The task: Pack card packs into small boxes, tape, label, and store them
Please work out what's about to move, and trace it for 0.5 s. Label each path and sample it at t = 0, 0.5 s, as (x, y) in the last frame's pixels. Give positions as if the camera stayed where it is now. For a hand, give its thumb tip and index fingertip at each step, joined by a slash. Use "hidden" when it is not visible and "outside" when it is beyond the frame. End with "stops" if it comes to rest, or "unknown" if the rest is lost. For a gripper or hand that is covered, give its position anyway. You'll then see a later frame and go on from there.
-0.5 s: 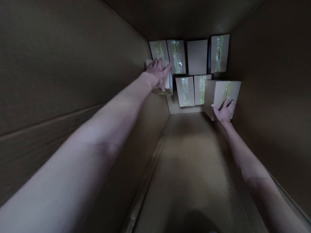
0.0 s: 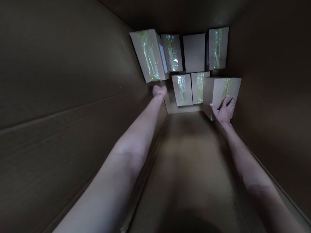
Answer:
left hand: (164, 84)/(157, 80) (193, 104)/(191, 100)

